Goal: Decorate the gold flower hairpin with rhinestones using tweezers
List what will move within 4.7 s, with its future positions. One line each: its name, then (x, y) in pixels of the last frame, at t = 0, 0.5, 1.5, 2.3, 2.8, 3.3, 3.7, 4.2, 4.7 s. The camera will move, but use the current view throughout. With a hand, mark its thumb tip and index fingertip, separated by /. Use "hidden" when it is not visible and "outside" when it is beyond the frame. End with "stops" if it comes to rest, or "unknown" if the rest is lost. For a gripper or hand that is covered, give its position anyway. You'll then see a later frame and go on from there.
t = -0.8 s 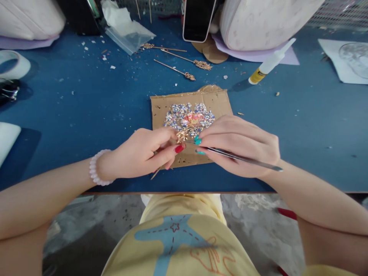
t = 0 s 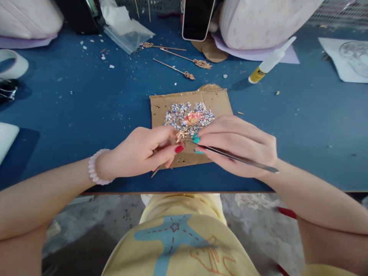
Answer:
metal tweezers: (234, 156) (237, 157) (234, 160) (234, 157) (235, 157) (234, 155) (234, 155) (232, 154) (235, 140)
right hand: (200, 147)/(194, 150) (198, 147)/(197, 151) (199, 147)/(197, 147) (197, 148)/(196, 146) (198, 145)/(197, 144) (198, 145)/(194, 145) (201, 144)/(194, 142) (200, 141)/(194, 144) (199, 137)/(196, 143)

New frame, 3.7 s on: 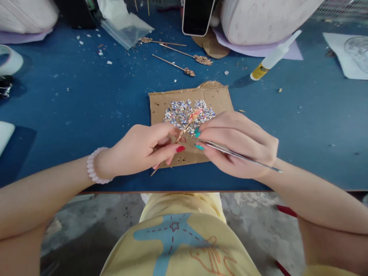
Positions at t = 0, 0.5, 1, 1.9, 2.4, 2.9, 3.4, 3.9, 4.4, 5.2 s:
metal tweezers: (236, 154) (234, 152) (237, 138) (218, 170) (229, 160) (226, 168) (221, 172) (226, 165) (232, 147) (237, 151)
right hand: (202, 142)/(195, 140) (200, 139)/(195, 142) (199, 136)/(197, 141) (195, 145)/(199, 153) (198, 143)/(196, 147) (200, 145)/(193, 151) (197, 147)/(197, 150) (200, 145)/(193, 149) (200, 140)/(200, 146) (200, 138)/(197, 147)

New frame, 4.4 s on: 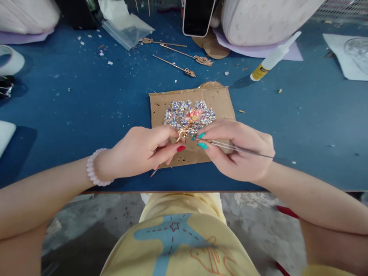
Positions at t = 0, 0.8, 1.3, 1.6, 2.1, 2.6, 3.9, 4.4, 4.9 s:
metal tweezers: (232, 147) (237, 151) (248, 146) (242, 147) (241, 149) (237, 155) (231, 163) (244, 149) (241, 149)
left hand: (177, 142)/(176, 149) (176, 143)/(177, 150) (177, 142)/(179, 150) (178, 143)/(179, 151) (178, 144)/(178, 150) (181, 145)/(177, 152) (184, 148)/(180, 151) (184, 150)/(180, 149) (183, 152)/(181, 150)

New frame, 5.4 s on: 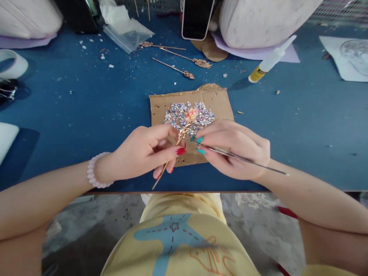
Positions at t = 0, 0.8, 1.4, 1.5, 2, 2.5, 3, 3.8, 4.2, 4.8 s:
metal tweezers: (239, 157) (236, 162) (227, 151) (225, 150) (227, 151) (228, 151) (231, 153) (229, 158) stops
left hand: (182, 149)/(180, 151) (182, 149)/(177, 152) (178, 141)/(170, 155) (178, 141)/(170, 156) (176, 141)/(173, 151) (176, 142)/(169, 155) (175, 141)/(169, 153) (175, 142)/(174, 151) (175, 141)/(171, 153) (175, 142)/(170, 153)

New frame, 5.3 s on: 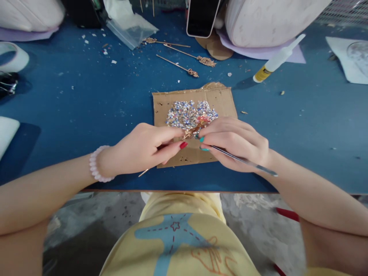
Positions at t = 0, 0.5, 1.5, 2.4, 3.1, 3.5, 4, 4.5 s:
gold hairpin with pink flower: (186, 135) (183, 126) (185, 131) (186, 135) stops
metal tweezers: (236, 158) (239, 145) (237, 155) (235, 158) (228, 156) (225, 159) (223, 161) (230, 159)
left hand: (178, 141)/(172, 153) (180, 136)/(185, 141) (182, 143)/(182, 148) (180, 142)/(170, 156) (178, 140)/(171, 154) stops
right hand: (204, 145)/(201, 148) (205, 140)/(202, 142) (204, 143)/(201, 145) (204, 144)/(201, 147) (206, 138)/(199, 143) (201, 143)/(197, 147) stops

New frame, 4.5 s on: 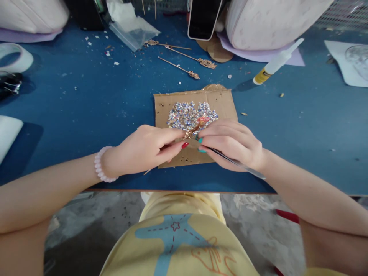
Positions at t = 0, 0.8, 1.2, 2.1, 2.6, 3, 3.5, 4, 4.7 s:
metal tweezers: (230, 159) (233, 158) (230, 159) (230, 159) (227, 164) (230, 164) (225, 160) (230, 148) (224, 153)

